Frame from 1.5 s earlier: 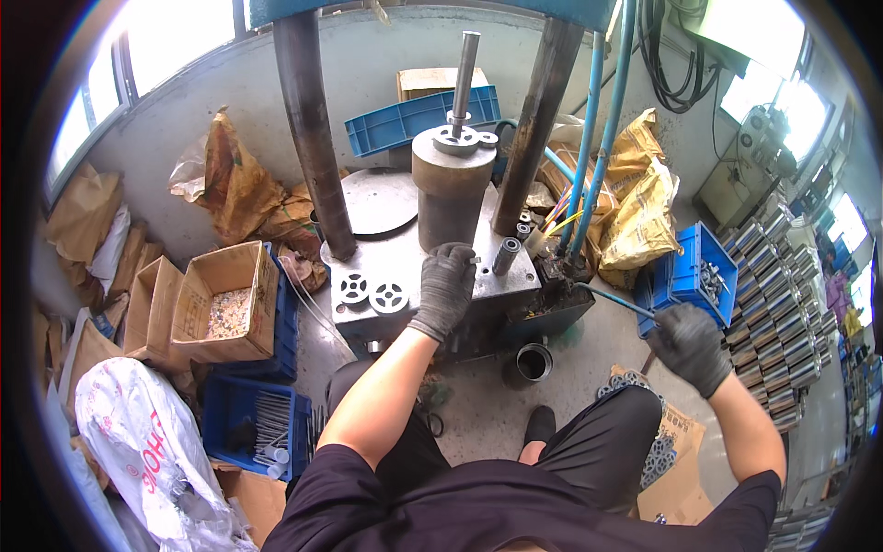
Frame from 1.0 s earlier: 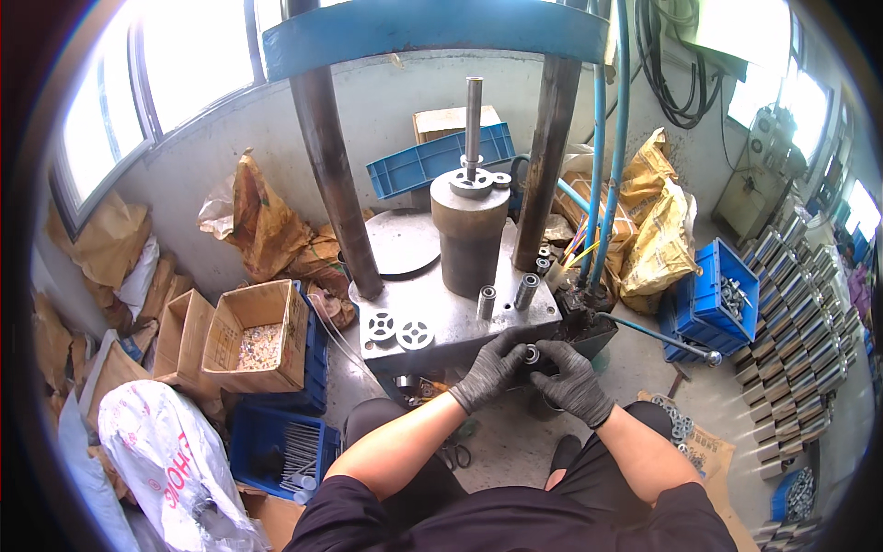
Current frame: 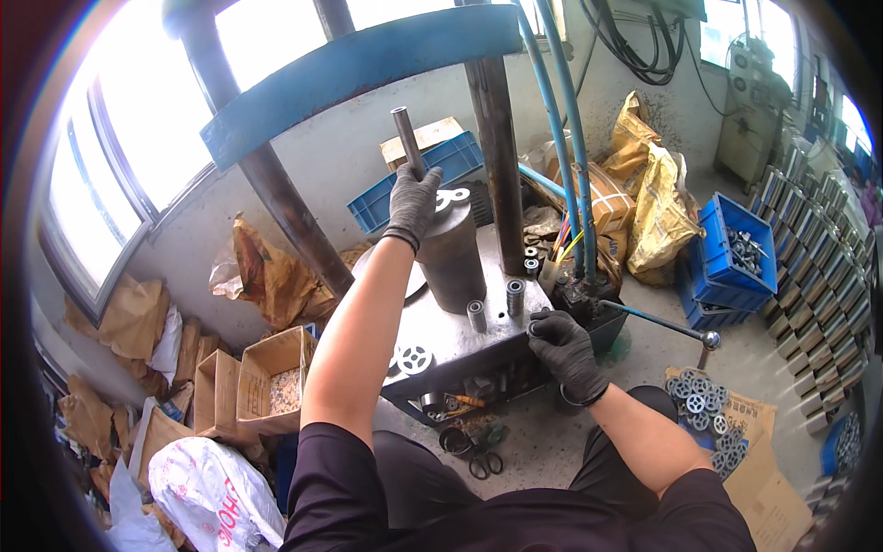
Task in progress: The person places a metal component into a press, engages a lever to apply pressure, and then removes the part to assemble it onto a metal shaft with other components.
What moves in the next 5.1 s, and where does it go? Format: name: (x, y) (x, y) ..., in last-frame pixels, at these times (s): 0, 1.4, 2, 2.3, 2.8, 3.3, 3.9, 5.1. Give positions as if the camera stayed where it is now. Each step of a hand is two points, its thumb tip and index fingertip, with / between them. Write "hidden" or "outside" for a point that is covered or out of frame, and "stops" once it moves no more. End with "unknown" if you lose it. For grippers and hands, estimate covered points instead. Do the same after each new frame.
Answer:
blue press lever with ball knob: (657, 320) (657, 320) (657, 320) (657, 320) (653, 317) (643, 244) (641, 249) (640, 315)
long steel pressing tube: (410, 145) (334, 206) (327, 195) (346, 159) (355, 143) (351, 140) (372, 116) (409, 91)
steel shaft fitted with spoked wheel: (436, 201) (405, 191) (404, 190) (419, 180) (424, 172) (418, 173) (424, 168) (435, 161)
small metal bearing ring: (534, 328) hidden hidden (450, 205) stops
left hand: (440, 172)/(424, 173) (394, 177)/(359, 176) (393, 180)/(374, 186) (411, 167)/(392, 168) (415, 158)/(405, 163) (410, 159)/(404, 160) (424, 153)/(414, 151) (436, 141)/(432, 138)
right hand: (533, 342)/(533, 331) (448, 204)/(452, 191) (439, 208)/(447, 189) (494, 270)/(490, 248) (685, 327)/(688, 322) (641, 175)/(643, 173) (638, 184)/(638, 182) (661, 351)/(650, 333)

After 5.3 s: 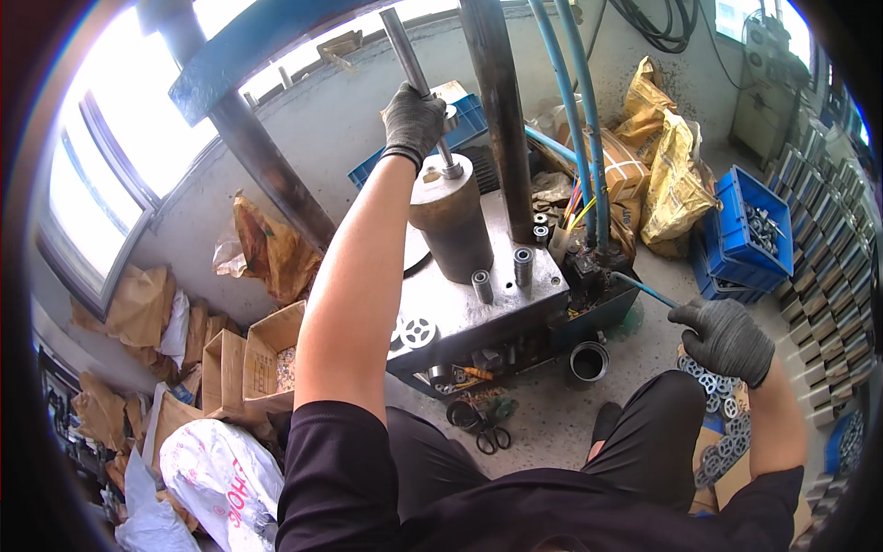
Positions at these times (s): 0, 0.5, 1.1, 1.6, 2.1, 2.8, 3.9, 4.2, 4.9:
blue press lever with ball knob: (657, 297) (660, 318) (662, 306) (663, 245) (662, 319) (663, 313) (660, 302) (657, 243) (662, 230)
long steel pressing tube: (404, 51) (406, 50) (406, 52) (416, 57) (414, 53) (413, 55) (416, 59) (416, 58) (383, 294)
steel shaft fitted with spoked wheel: (439, 124) (442, 123) (442, 125) (445, 123) (444, 122) (444, 123) (446, 124) (446, 122) (500, 290)
small metal bearing ring: (453, 171) (453, 171) (453, 171) (456, 170) (456, 170) (455, 169) (455, 168) (455, 169) (509, 293)
left hand: (440, 101)/(433, 98) (443, 100)/(433, 98) (440, 101)/(431, 98) (448, 101)/(435, 97) (445, 98)/(432, 96) (444, 100)/(432, 98) (442, 102)/(431, 100) (444, 102)/(433, 99) (497, 273)/(489, 251)
right hand: (690, 339)/(679, 320) (690, 380)/(685, 369) (693, 347)/(687, 334) (691, 168)/(688, 148) (688, 381)/(683, 369) (691, 366)/(685, 354) (693, 332)/(689, 320) (678, 156)/(675, 148) (667, 143)/(667, 136)

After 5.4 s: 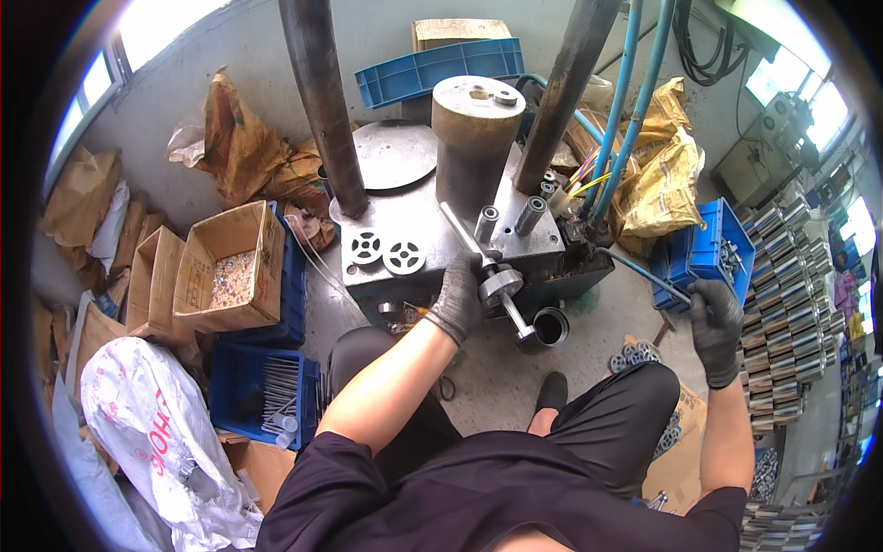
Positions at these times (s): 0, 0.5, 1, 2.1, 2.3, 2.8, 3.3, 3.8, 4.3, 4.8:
steel shaft fitted with spoked wheel: (502, 288) (496, 308) (502, 351) (734, 475) (713, 538) outside outside hidden hidden hidden
small metal bearing ring: (527, 335) (513, 353) (511, 399) hidden hidden hidden hidden hidden hidden hidden
left hand: (480, 256)/(496, 255) (465, 254)/(496, 276) (507, 306)/(515, 324) (524, 349)/(526, 346) (529, 359)/(530, 355) (518, 384)/(525, 377) (522, 376)/(527, 369) (511, 362)/(508, 353) (547, 353)/(546, 336) (312, 364)/(312, 357)
right hand: (696, 292)/(697, 282) (583, 338)/(582, 329) (523, 330)/(503, 331) (747, 472)/(738, 471) (719, 536)/(717, 536) outside (661, 551)/outside (669, 549)/outside (680, 533)/(684, 538) (691, 330)/(685, 323)

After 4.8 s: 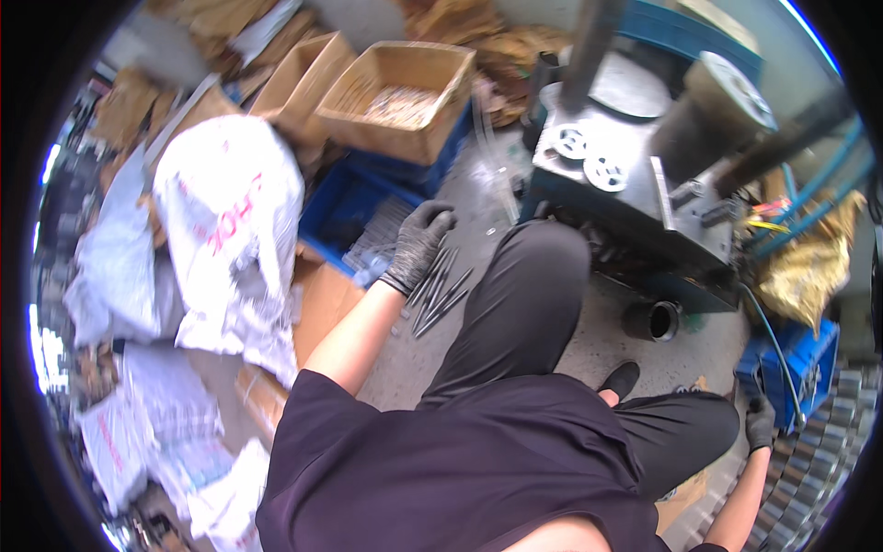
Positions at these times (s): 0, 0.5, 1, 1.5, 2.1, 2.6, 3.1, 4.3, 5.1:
dark stepped steel shaft: hidden (368, 328) (382, 321) (393, 335) (458, 176) (609, 124) (638, 123) (639, 132) (663, 201)
left hand: (453, 219)/(456, 213) (422, 347)/(417, 344) (403, 339)/(398, 330) (404, 354)/(399, 347) (423, 170)/(424, 173) (597, 76)/(589, 90) (636, 147)/(627, 134) (628, 173)/(617, 149) (607, 210)/(623, 156)
right hand: (754, 418)/(754, 408) (699, 361)/(700, 352) (715, 346)/(714, 337) (707, 329)/(707, 314) (730, 234)/(738, 217) (717, 221)/(726, 204) (734, 223)/(744, 215) (623, 138)/(637, 121) (644, 204)/(643, 195)

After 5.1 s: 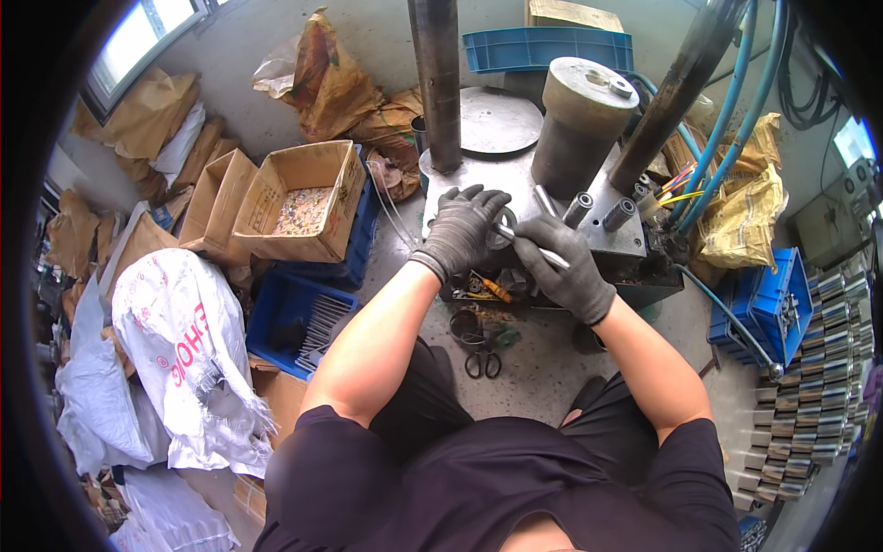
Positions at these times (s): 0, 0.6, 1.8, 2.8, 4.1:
long steel pressing tube: (550, 210) (550, 210) (543, 216) outside outside
dark stepped steel shaft: (524, 244) (593, 286) (556, 293) (553, 38) (581, 51)
spoked metal wheel: (499, 229) (597, 330) (565, 303) (572, 77) (594, 77)
small metal bearing ring: hidden (592, 244) (546, 252) (552, 5) (584, 31)
left hand: (504, 256)/(504, 198) (597, 336)/(603, 301) (564, 275)/(569, 288) (576, 43)/(568, 41) (600, 51)/(584, 29)
right hand: (522, 245)/(520, 237) (592, 283)/(596, 250) (618, 329)/(625, 313) (664, 266)/(658, 278) (742, 336)/(746, 321)

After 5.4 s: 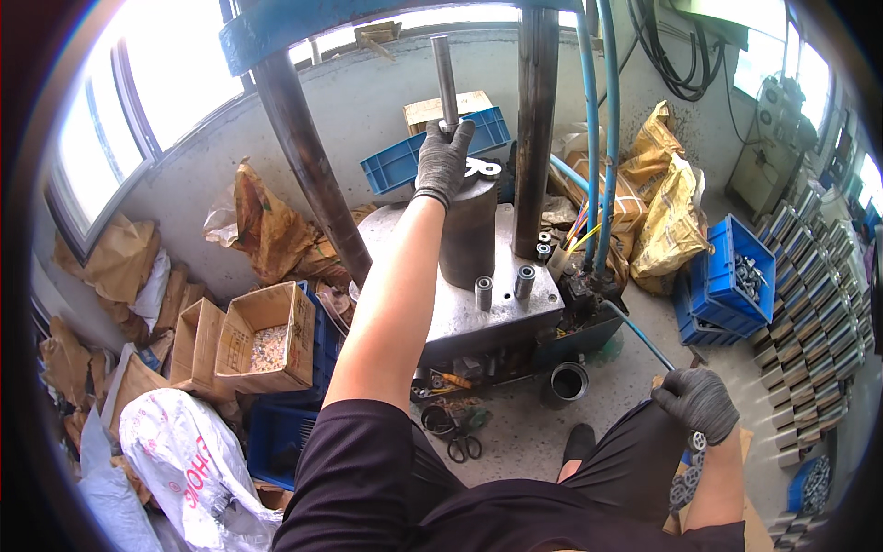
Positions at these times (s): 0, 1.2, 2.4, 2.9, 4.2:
blue press lever with ball knob: (647, 341) (649, 343) (653, 320) (648, 333) (644, 333)
left hand: (472, 126)/(454, 127) (465, 140)/(439, 98) (463, 140)/(449, 124) (465, 139)/(450, 125) (439, 134)/(438, 123)
right hand: (660, 396)/(670, 393) (663, 392)/(672, 388) (688, 323)/(683, 303) (675, 379)/(672, 366) (672, 376)/(670, 357)

